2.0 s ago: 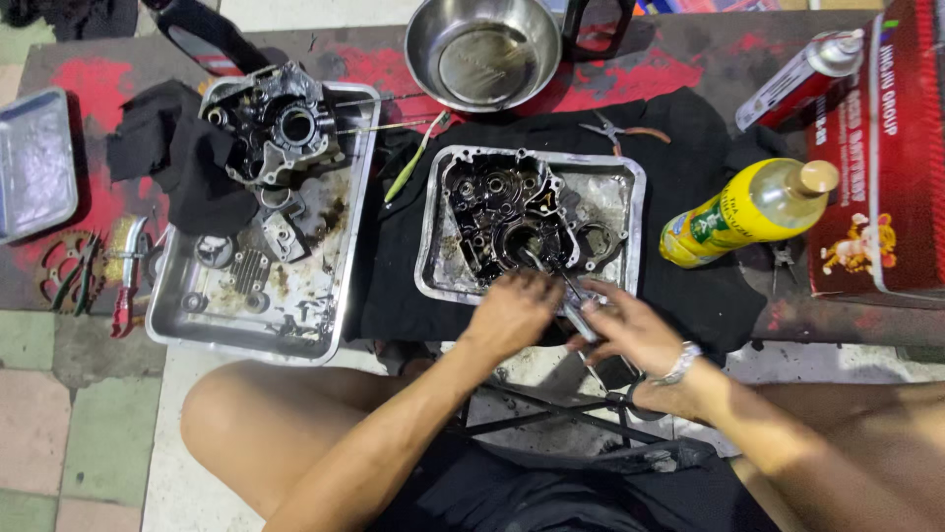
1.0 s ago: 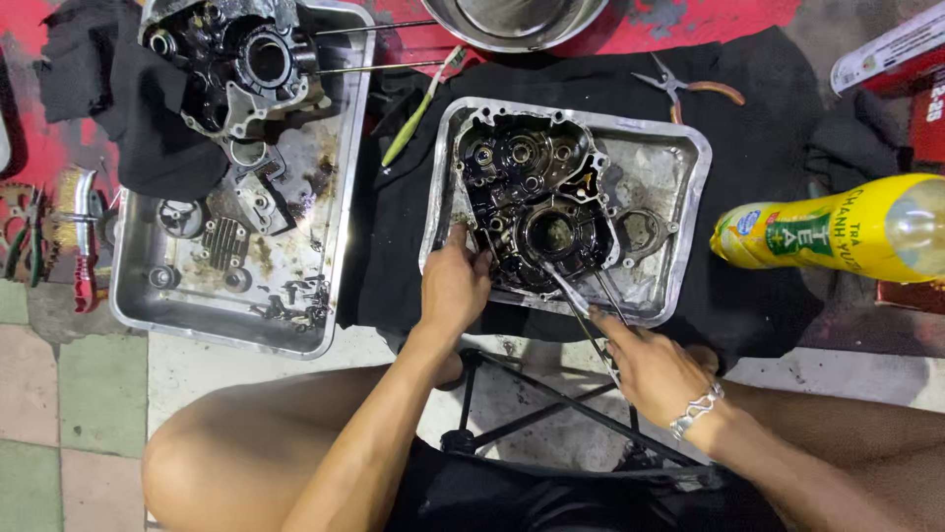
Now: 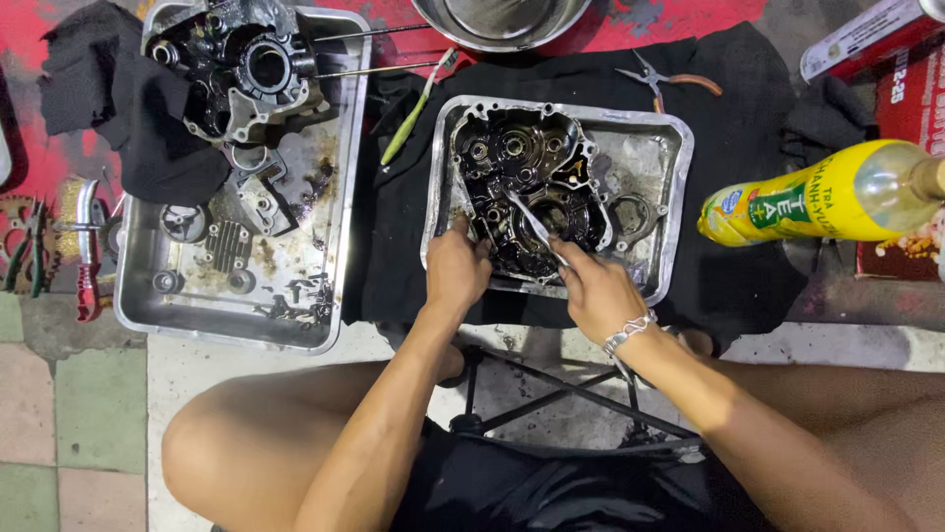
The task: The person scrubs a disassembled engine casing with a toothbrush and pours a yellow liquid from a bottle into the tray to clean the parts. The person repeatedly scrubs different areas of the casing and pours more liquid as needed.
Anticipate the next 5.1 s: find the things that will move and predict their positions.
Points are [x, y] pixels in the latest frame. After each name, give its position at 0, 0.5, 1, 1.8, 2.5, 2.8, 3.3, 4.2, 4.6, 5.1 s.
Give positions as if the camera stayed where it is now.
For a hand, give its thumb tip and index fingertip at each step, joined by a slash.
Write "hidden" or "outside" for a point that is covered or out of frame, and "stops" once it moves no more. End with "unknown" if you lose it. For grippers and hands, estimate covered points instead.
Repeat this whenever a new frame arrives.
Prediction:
grey-white toothbrush: [540, 232] [540, 224] [571, 270] [595, 294] [576, 273] [559, 273] [564, 281] [546, 289] [545, 288] [550, 307]
right hand: [565, 272]/[553, 242] [570, 271]/[557, 237] [613, 309]/[593, 276] [616, 338]/[608, 306] [607, 301]/[571, 270] [595, 299]/[569, 272] [611, 320]/[584, 283] [556, 302]/[552, 286] [558, 298]/[550, 286] [583, 364]/[566, 324]

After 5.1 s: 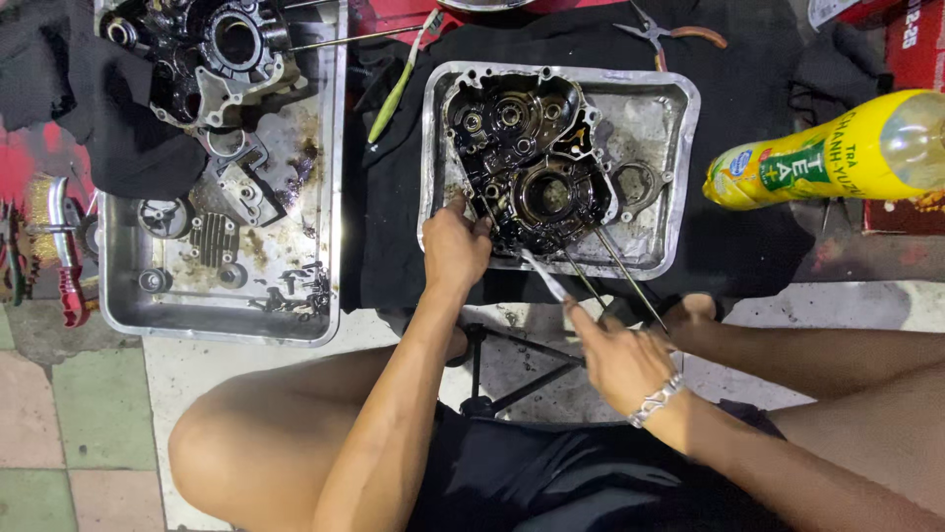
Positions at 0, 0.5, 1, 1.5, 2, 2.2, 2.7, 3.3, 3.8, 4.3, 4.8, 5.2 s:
grey-white toothbrush: [552, 284] [542, 252] [552, 249] [511, 195] [510, 180] [501, 213] [504, 201] [478, 222] [496, 197] [481, 216] [477, 209] [478, 166]
left hand: [484, 221]/[463, 194] [485, 215]/[465, 190] [485, 214]/[466, 190] [487, 217]/[472, 195] [483, 218]/[470, 203] [484, 216]/[471, 203] [490, 214]/[473, 212] [478, 246]/[475, 238] [495, 227]/[491, 195] [474, 229]/[476, 211] [481, 249]/[481, 215] [467, 210]/[474, 171]
right hand: [589, 340]/[570, 300] [575, 287]/[560, 267] [612, 289]/[584, 262] [540, 191]/[533, 185] [537, 216]/[528, 196] [527, 253]/[523, 226] [516, 256]/[518, 229] [590, 242]/[598, 174] [579, 257]/[592, 181] stops

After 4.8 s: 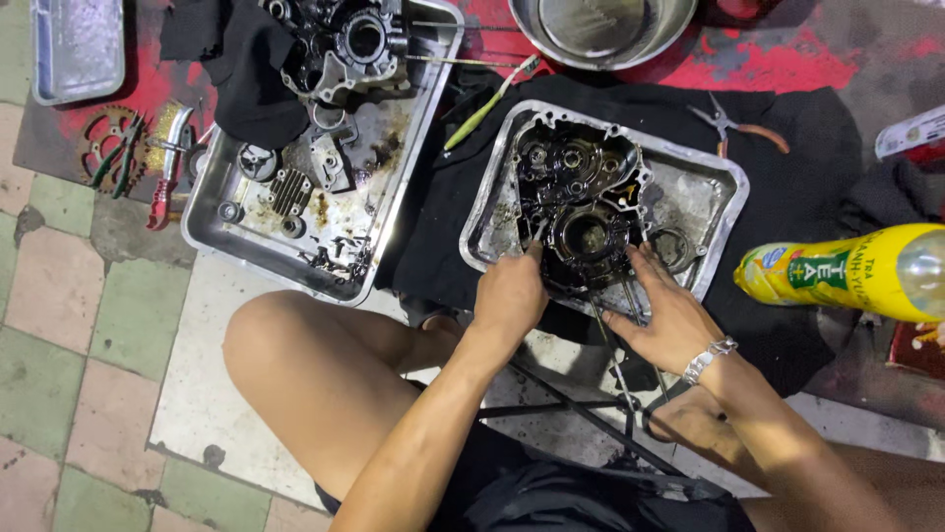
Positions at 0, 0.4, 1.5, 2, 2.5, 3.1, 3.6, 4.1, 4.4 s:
grey-white toothbrush: [533, 242] [545, 206] [543, 199] [554, 192] [551, 187] [562, 177] [558, 176] [532, 161] [535, 162]
left hand: [526, 279]/[535, 249] [524, 241]/[540, 210] [521, 212]/[538, 199] [520, 207]/[549, 194] [526, 198]/[546, 187] [540, 200]/[556, 182] [539, 207]/[554, 184] [521, 185]/[521, 180] [522, 185]/[532, 170]

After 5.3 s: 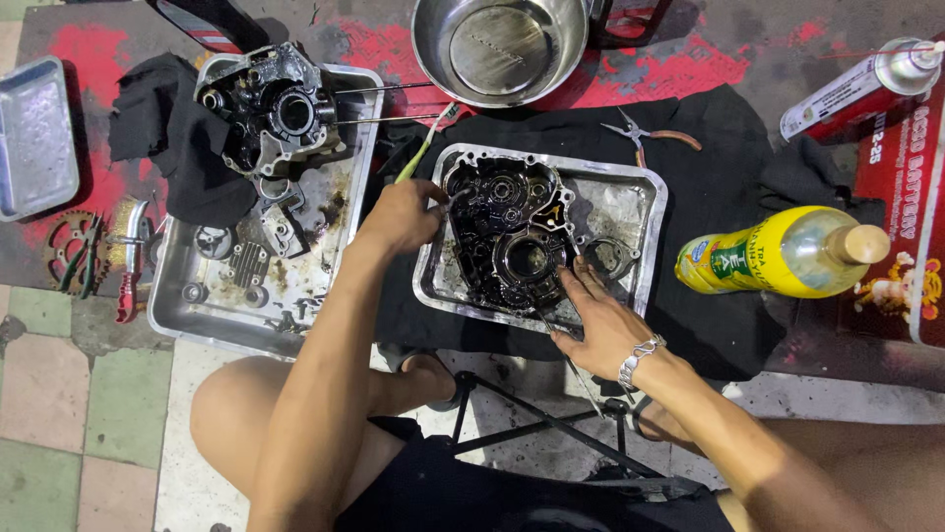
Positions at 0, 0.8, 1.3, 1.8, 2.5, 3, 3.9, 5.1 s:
black oily engine casing half: [515, 231] [515, 231] [524, 223] [536, 221] [569, 185] [582, 197] [587, 212] [560, 208]
grey-white toothbrush: [447, 204] [447, 201] [465, 257] [473, 259] [524, 253] [578, 241] [612, 314] [471, 264]
left hand: [438, 214]/[444, 198] [444, 214]/[434, 212] [475, 265]/[459, 267] [483, 275]/[472, 274] [542, 268]/[547, 276] [595, 258]/[598, 260] [612, 249]/[628, 254] [498, 286]/[499, 293]
right hand: [556, 335]/[568, 262] [571, 321]/[584, 261] [579, 289]/[600, 271] [611, 264]/[613, 267] [574, 173]/[612, 164] [477, 198]/[508, 153] [441, 211]/[482, 174] [661, 167]/[657, 170]

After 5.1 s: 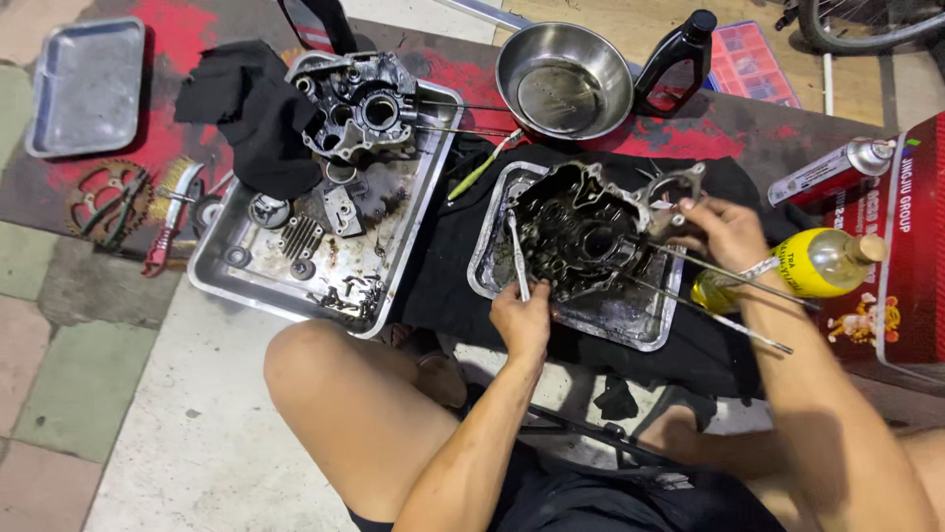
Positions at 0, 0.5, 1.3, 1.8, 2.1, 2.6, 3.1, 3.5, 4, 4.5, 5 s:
grey-white toothbrush: [518, 259] [524, 254] [538, 245] [513, 201] [517, 188] [514, 173] [520, 166] [523, 166] [532, 169] stops
yellow-labelled plastic tea bottle: [783, 270] [783, 270] [783, 270] [780, 249] [725, 278] [721, 224] [754, 190] [769, 203] [793, 251] [772, 239] [772, 255]
left hand: [542, 280]/[537, 288] [558, 279]/[552, 285] [554, 260]/[545, 274] [511, 214]/[496, 216] [517, 201]/[499, 208] [513, 190]/[494, 197] [518, 186]/[497, 198] [520, 186]/[500, 197] [525, 190]/[506, 199] stops
right hand: [687, 205]/[678, 209] [686, 256]/[664, 249] [788, 307]/[861, 302] [745, 269]/[805, 222] [692, 287]/[727, 238] [660, 246]/[669, 211] [684, 197]/[692, 183] [701, 213]/[707, 195] [718, 258]/[722, 245] [678, 237]/[684, 227] [693, 263]/[704, 251]

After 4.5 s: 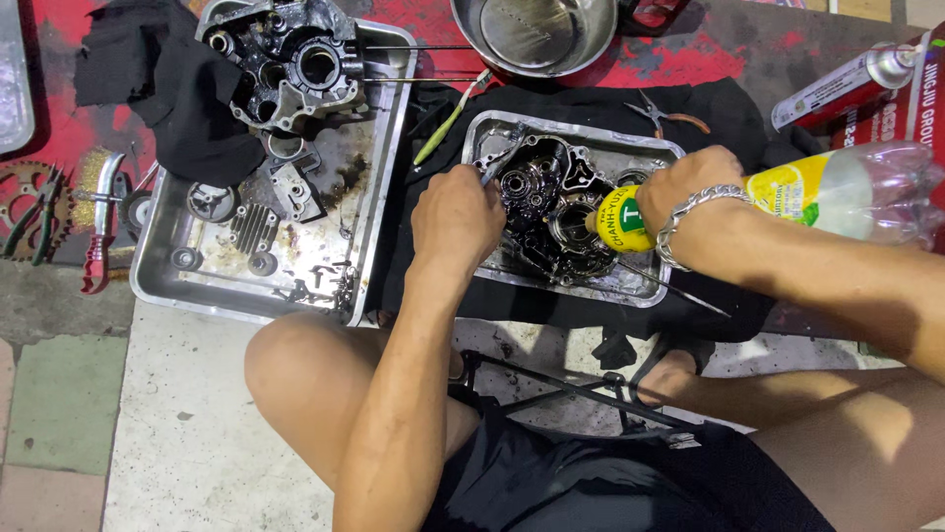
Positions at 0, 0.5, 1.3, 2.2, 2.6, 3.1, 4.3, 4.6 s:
grey-white toothbrush: [501, 160] [500, 159] [497, 156] [480, 146] [477, 144] [477, 145] [470, 163] [467, 170]
yellow-labelled plastic tea bottle: [768, 204] [770, 222] [721, 197] [662, 136] [688, 109] [678, 128] [782, 188] [789, 198]
left hand: [495, 185]/[476, 193] [497, 184]/[479, 195] [495, 182]/[475, 192] [477, 174]/[461, 188] [475, 171]/[459, 185] [475, 170]/[459, 184] [476, 176]/[454, 171] [479, 185]/[459, 177]
right hand: [665, 210]/[671, 197] [683, 237]/[695, 222] [622, 217]/[628, 198] [580, 185]/[593, 159] [603, 149]/[616, 128] [594, 154]/[605, 138] [728, 221]/[761, 197] [646, 250]/[653, 238]

